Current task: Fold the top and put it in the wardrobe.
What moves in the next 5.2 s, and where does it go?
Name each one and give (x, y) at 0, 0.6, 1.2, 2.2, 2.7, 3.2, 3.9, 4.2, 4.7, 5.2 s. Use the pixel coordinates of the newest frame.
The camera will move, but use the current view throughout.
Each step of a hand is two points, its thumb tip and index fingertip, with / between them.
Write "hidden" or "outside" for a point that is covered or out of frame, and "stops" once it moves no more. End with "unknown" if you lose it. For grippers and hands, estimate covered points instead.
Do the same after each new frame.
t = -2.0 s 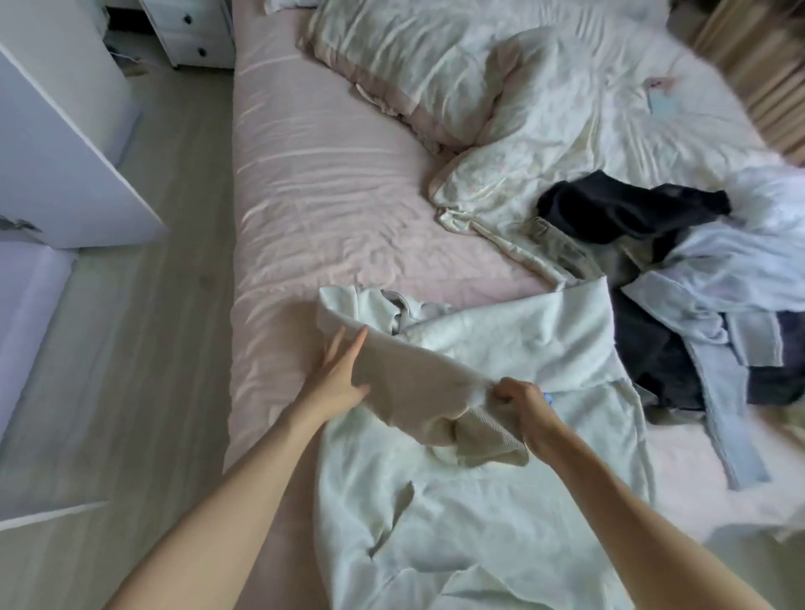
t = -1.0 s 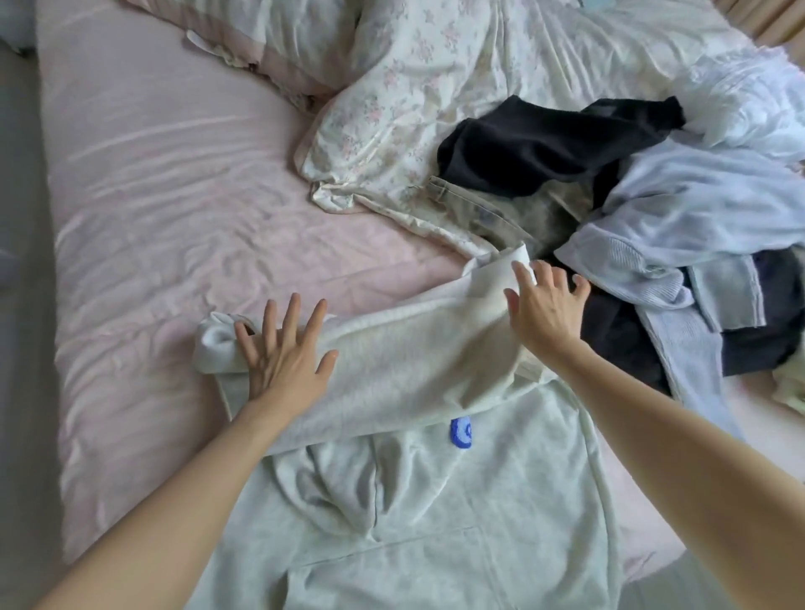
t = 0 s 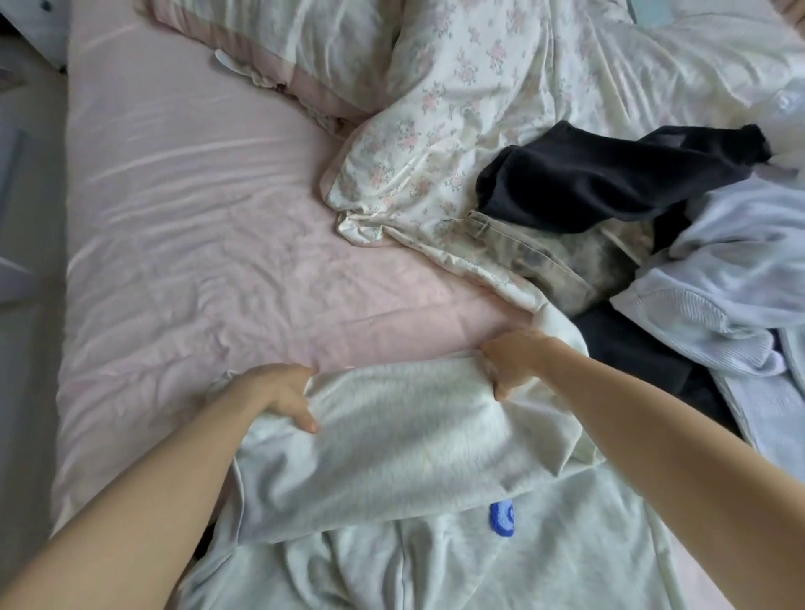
light grey hoodie: (421, 491) (375, 375) (377, 484) (379, 471) (364, 475) (345, 501) (209, 500) (212, 505) (244, 500) (226, 541)
left hand: (317, 430)/(313, 382) (201, 210)/(190, 178) (176, 567)/(204, 541) (245, 460)/(225, 423) (447, 540)/(440, 480) (345, 469)/(367, 466) (75, 510)/(107, 514) (126, 531)/(97, 504) (162, 509)/(129, 487) (152, 537)/(180, 532)
right hand: (493, 397)/(482, 358) (498, 168)/(489, 163) (540, 534)/(504, 453) (477, 459)/(482, 413) (546, 501)/(572, 496) (450, 548)/(473, 561) (110, 572)/(112, 548) (214, 531)/(219, 487) (265, 518)/(294, 442) (283, 528)/(317, 487)

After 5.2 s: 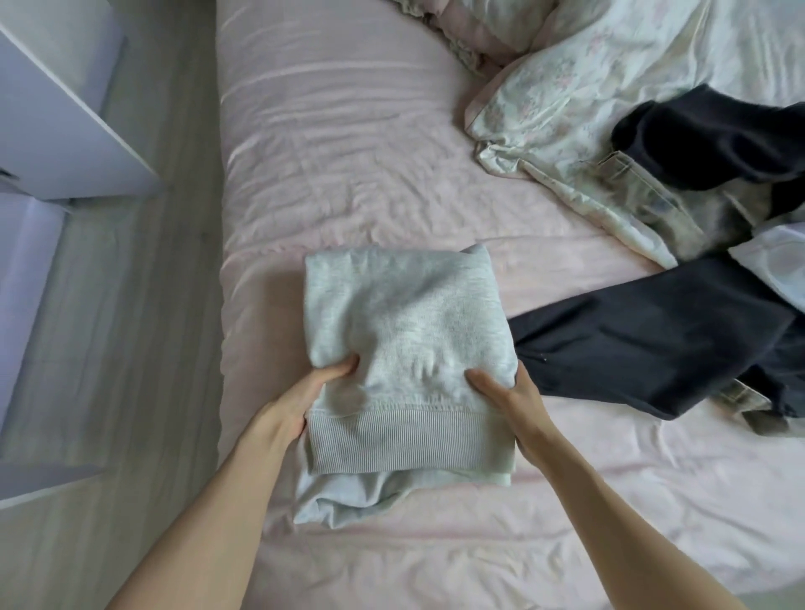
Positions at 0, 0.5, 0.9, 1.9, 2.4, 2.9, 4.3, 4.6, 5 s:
light grey hoodie: (409, 377) outside hidden hidden hidden hidden hidden hidden hidden
left hand: (358, 362)/(362, 370) outside/(221, 561) unknown
right hand: (464, 371)/(479, 352) (444, 557)/(443, 447) unknown

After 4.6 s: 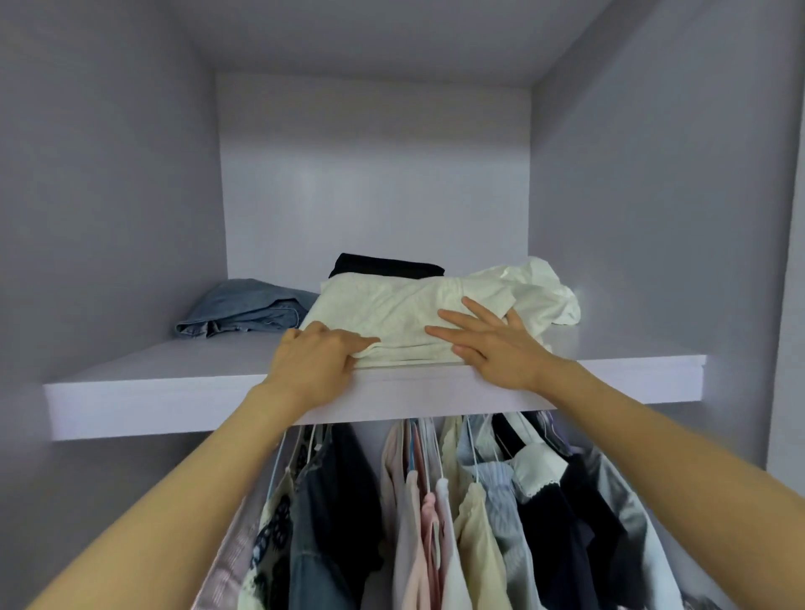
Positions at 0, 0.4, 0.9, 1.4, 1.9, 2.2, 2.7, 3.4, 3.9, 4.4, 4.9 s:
left hand: (347, 346)/(380, 326) (360, 383)/(351, 332) outside unknown
right hand: (453, 342)/(425, 323) (456, 382)/(443, 340) outside unknown

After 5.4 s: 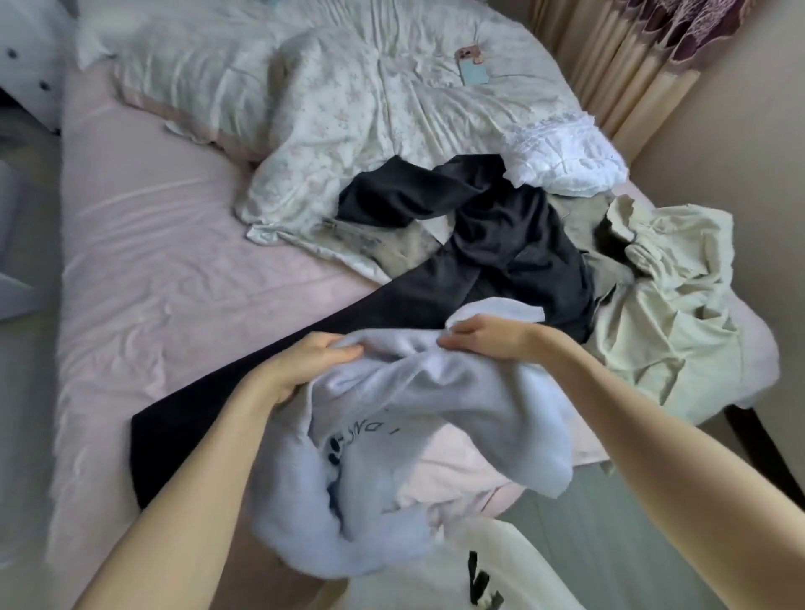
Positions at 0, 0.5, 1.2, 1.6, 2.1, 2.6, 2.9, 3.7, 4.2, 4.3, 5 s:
lavender buttoned sweater with black lettering: (396, 421) (388, 368) (388, 368) (386, 365) (382, 359) (371, 276) (395, 168) (369, 235) (541, 260) (524, 253) (280, 65)
left hand: (364, 346)/(368, 354) (341, 419)/(303, 402) (240, 365)/(234, 371) (312, 457)/(334, 414) (306, 385)/(314, 377) (277, 155)/(273, 186) outside outside (359, 184)/(348, 194) (321, 123)/(325, 115) unknown
right hand: (433, 334)/(450, 356) (413, 405)/(405, 381) (430, 430)/(420, 414) (409, 463)/(382, 438) (409, 394)/(415, 389) (415, 271)/(424, 192) (518, 15)/outside outside outside outside unknown

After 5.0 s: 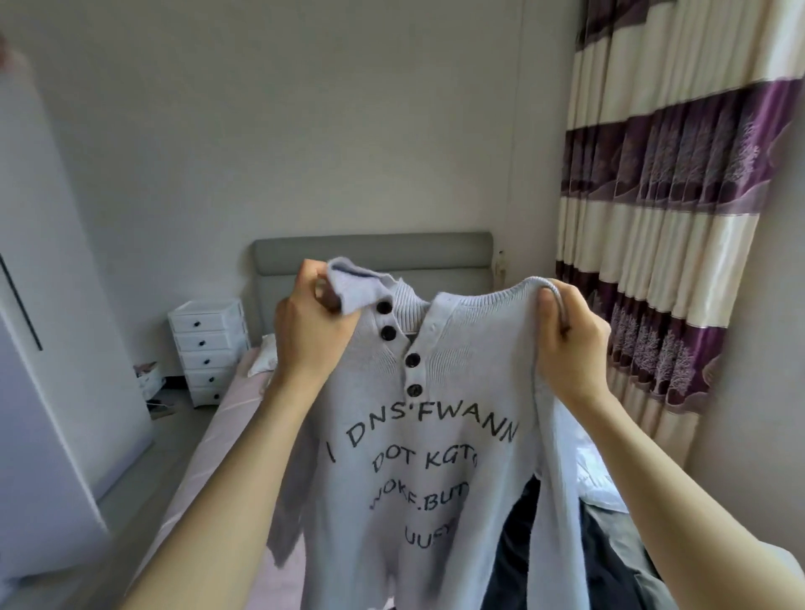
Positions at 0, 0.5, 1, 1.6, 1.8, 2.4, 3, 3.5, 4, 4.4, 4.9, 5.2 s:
lavender buttoned sweater with black lettering: (434, 447) (424, 595) outside outside outside outside (452, 594) (456, 586) (467, 571) outside outside outside
left hand: (370, 284)/(338, 278) (350, 456)/(331, 441) outside outside outside outside (540, 557)/(532, 532) (564, 557)/(559, 557) (415, 573)/(424, 583) outside outside outside
right hand: (547, 290)/(532, 281) (462, 450)/(472, 429) outside outside outside outside (663, 521)/(655, 514) (645, 565)/(641, 578) (494, 499)/(488, 484) outside outside outside

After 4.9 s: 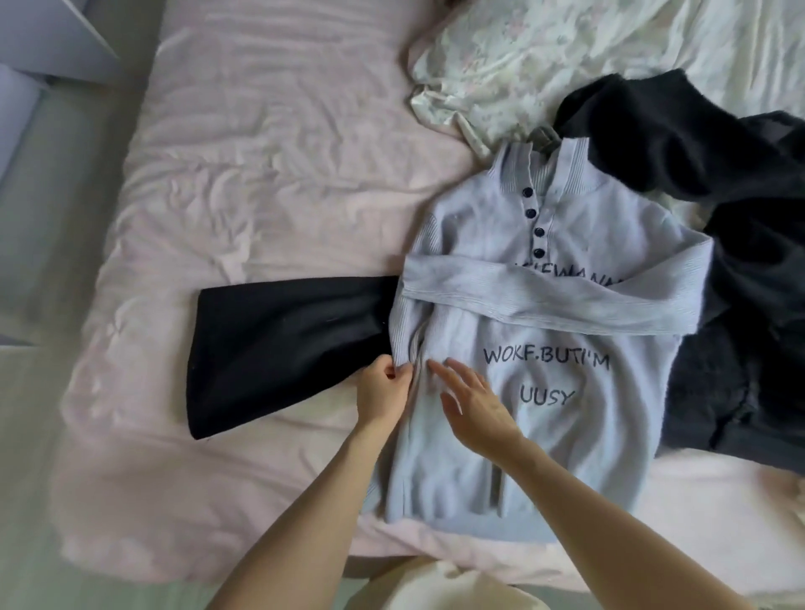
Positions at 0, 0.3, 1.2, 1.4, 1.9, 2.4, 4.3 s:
lavender buttoned sweater with black lettering: (535, 346) (541, 348) (532, 351) (538, 352) (529, 352) (540, 342) (567, 293)
left hand: (407, 363)/(400, 382) (295, 313)/(286, 329) (334, 374)/(332, 384) (399, 342)/(411, 342) (425, 326)/(426, 285) (475, 246)/(466, 241) (428, 226)/(434, 222)
right hand: (444, 390)/(430, 354) (447, 392)/(436, 373) (382, 376)/(386, 354) (421, 408)/(421, 392) (546, 347)/(556, 349) (730, 283)/(714, 306) (797, 272)/(793, 267)

